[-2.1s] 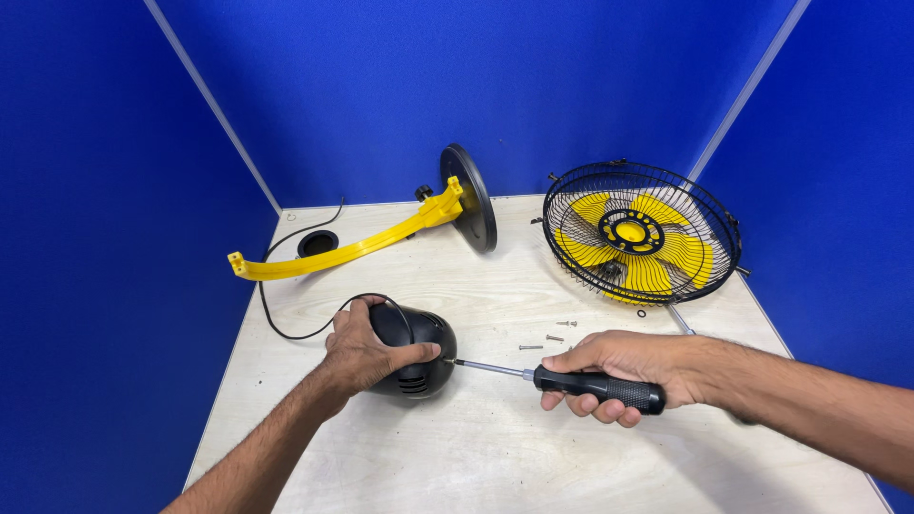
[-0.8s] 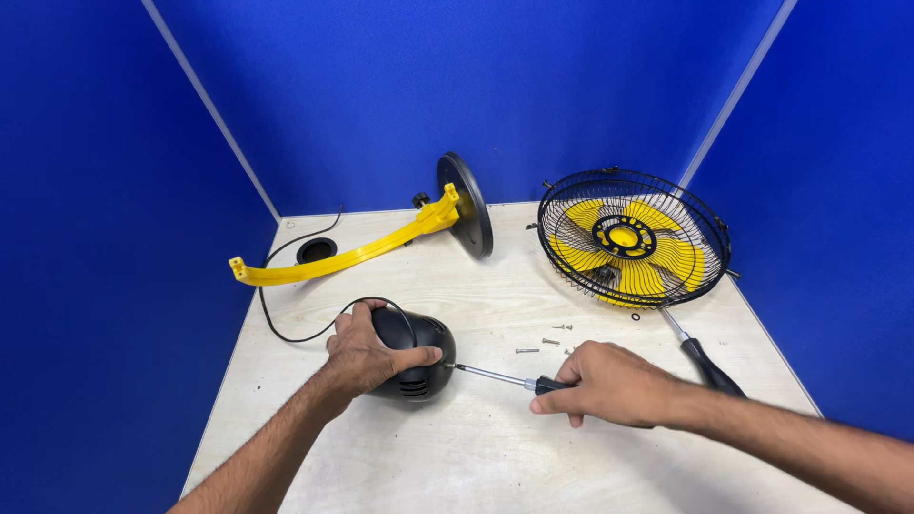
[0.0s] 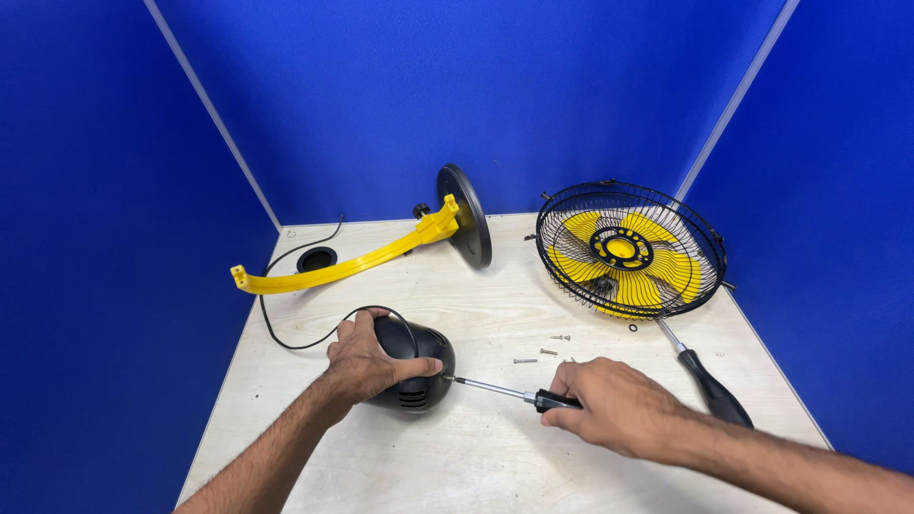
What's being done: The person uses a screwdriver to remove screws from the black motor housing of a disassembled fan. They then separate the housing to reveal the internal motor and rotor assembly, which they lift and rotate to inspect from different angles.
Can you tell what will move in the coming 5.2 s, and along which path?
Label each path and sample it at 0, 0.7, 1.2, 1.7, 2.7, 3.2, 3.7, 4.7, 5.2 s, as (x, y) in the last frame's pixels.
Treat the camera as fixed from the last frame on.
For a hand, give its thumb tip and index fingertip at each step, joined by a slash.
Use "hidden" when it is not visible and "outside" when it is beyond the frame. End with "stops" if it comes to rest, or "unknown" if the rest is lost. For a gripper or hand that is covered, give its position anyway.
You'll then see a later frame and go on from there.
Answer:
black-handled Phillips screwdriver: (550, 401) (555, 411) (549, 398) (550, 394) (550, 393) (553, 421) (582, 456) stops
right hand: (552, 422)/(572, 412) (552, 390)/(555, 426) (550, 424)/(563, 399) (546, 414)/(564, 407) (557, 421)/(573, 398) (553, 444)/(567, 421) (458, 365)/(466, 384) (456, 373)/(462, 382) (455, 379)/(460, 381)

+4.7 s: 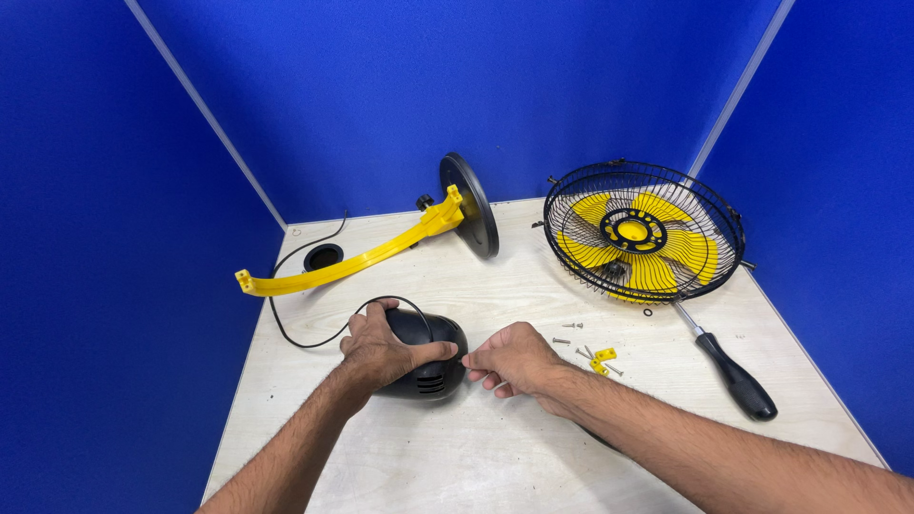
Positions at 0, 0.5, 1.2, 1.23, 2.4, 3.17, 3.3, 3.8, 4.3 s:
brass-colored fan motor: hidden hidden hidden hidden hidden (348, 366) (346, 372) (394, 385) (402, 395)
small silver screw: (464, 363) (462, 363) (464, 366) (463, 364) (532, 370) hidden hidden hidden hidden
left hand: (451, 352)/(392, 310) (451, 356)/(392, 310) (452, 356)/(394, 311) (452, 356)/(394, 311) (460, 357)/(397, 312) (443, 333)/(373, 313) (425, 333)/(351, 325) (384, 375)/(380, 364) (404, 406)/(398, 410)
right hand: (466, 362)/(473, 370) (465, 368)/(471, 369) (467, 369)/(474, 375) (466, 370)/(473, 373) (539, 370)/(547, 374) (457, 366)/(478, 328) (460, 360)/(478, 330) (456, 355)/(479, 339) (438, 342)/(460, 358)

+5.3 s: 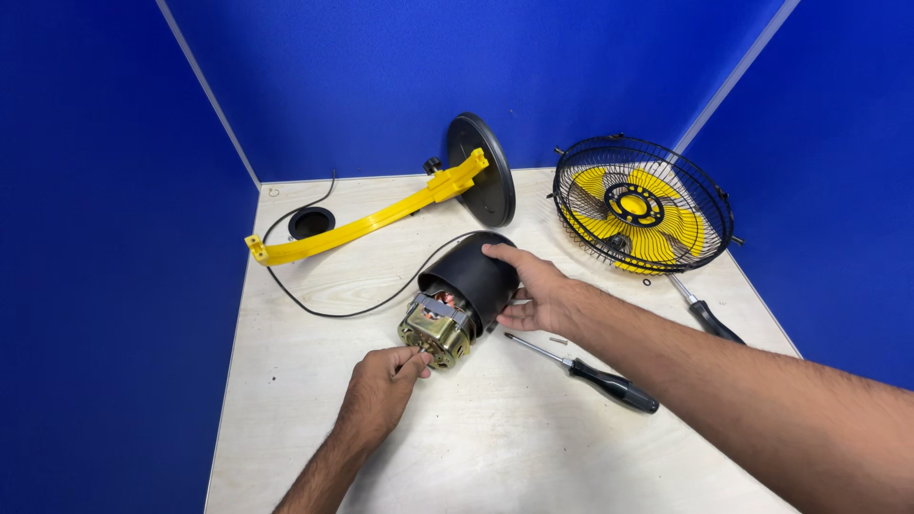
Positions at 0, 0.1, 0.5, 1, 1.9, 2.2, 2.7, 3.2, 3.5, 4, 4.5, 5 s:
black-handled Phillips screwdriver: (583, 371) (583, 371) (583, 371) (583, 371) (612, 357) (618, 366) (627, 363) (623, 373) (617, 370) (613, 371) (660, 387) (660, 387)
black motor housing: (474, 277) (483, 264) (472, 240) (464, 240) (443, 255) stops
brass-colored fan motor: (438, 326) (444, 323) (451, 320) (468, 333) (496, 319) (507, 317) (515, 316) (508, 305) (502, 301) (502, 294) (567, 293) (625, 281)
left hand: (423, 359)/(426, 381) (425, 361)/(426, 383) (433, 360)/(434, 383) (443, 370)/(443, 393) (501, 364)/(500, 387) (514, 364)/(515, 384) (515, 360)/(479, 359) (535, 324)/(475, 291) (497, 327)/(485, 272) (536, 318)/(468, 280) (585, 328)/(540, 252) (646, 279)/(606, 274)
right hand: (487, 249)/(504, 279) (503, 232)/(516, 265) (494, 207)/(508, 238) (502, 209)/(493, 252) (608, 365)/(611, 341) (623, 383)/(624, 368) (631, 382)/(633, 368) (627, 391)/(626, 374) (623, 390)/(621, 375) (612, 377)/(614, 351) (634, 281)/(598, 310) (667, 270)/(623, 273)

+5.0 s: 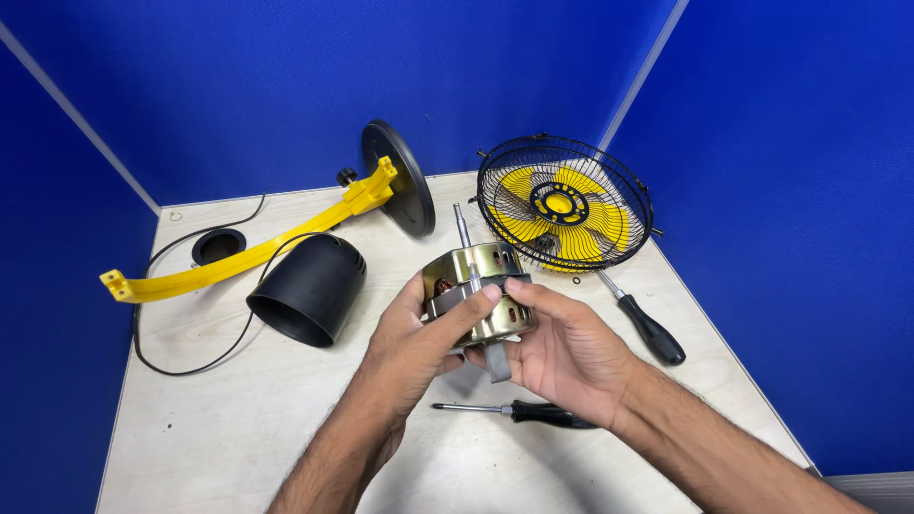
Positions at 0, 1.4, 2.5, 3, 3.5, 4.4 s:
brass-colored fan motor: (478, 296) (493, 312) (484, 305) (501, 309) (500, 308) (487, 308)
left hand: (487, 294)/(468, 287) (497, 383)/(479, 246) (429, 272)/(473, 309) (450, 274)/(466, 326) (474, 287)/(486, 324) (466, 307)/(479, 325)
right hand: (514, 280)/(480, 286) (521, 320)/(491, 259) (538, 267)/(491, 299) (540, 273)/(492, 296) (532, 282)/(495, 296) (538, 283)/(516, 265)

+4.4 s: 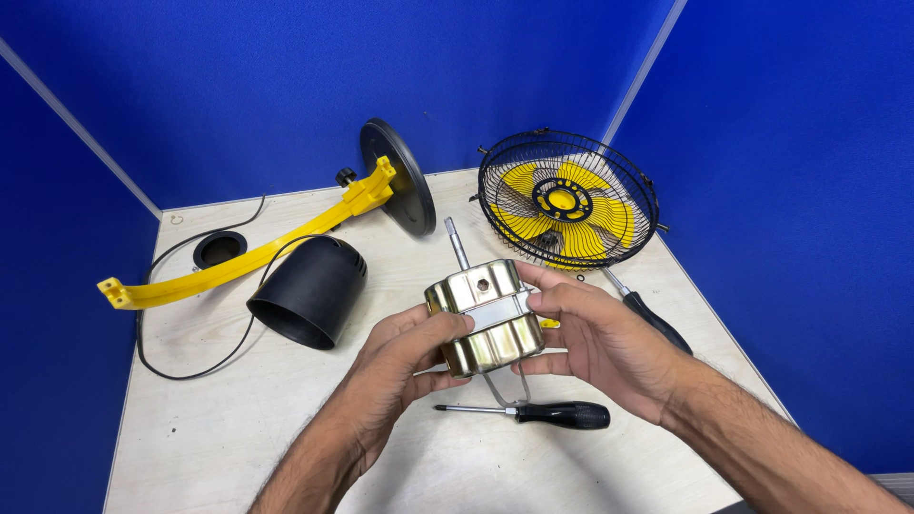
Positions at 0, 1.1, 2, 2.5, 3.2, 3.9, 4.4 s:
brass-colored fan motor: (484, 317) (461, 319) (465, 342) (437, 354) (457, 344) (468, 355) (464, 365)
left hand: (462, 316)/(478, 334) (449, 275)/(444, 300) (446, 290)/(466, 317) (442, 331)/(430, 340) (507, 406)/(414, 296) (414, 328)/(459, 350) (452, 339)/(448, 344)
right hand: (532, 292)/(514, 272) (514, 307)/(500, 285) (486, 324)/(459, 332) (486, 310)/(457, 330) (490, 319)/(447, 328) (492, 351)/(473, 308) (503, 385)/(485, 291)

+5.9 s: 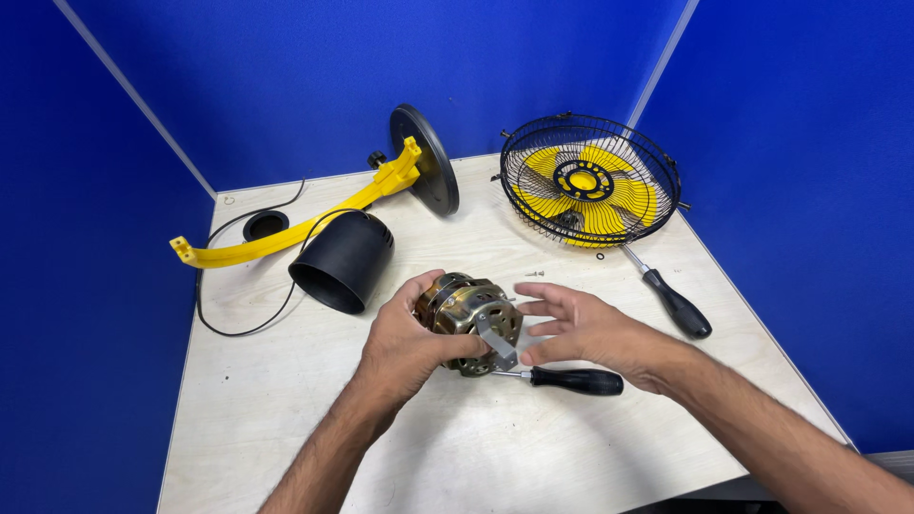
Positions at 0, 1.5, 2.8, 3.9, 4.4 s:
black-handled Phillips screwdriver: (540, 377) (531, 321) (540, 329) stops
brass-colored fan motor: (468, 323) (450, 307) (461, 309) stops
left hand: (486, 351)/(442, 280) (464, 316)/(442, 275) (476, 317)/(458, 272) (474, 323)/(462, 271) (470, 313)/(457, 268)
right hand: (527, 361)/(522, 293) (535, 327)/(539, 359) (544, 324)/(534, 350) (538, 334)/(542, 365) (537, 322)/(538, 353)

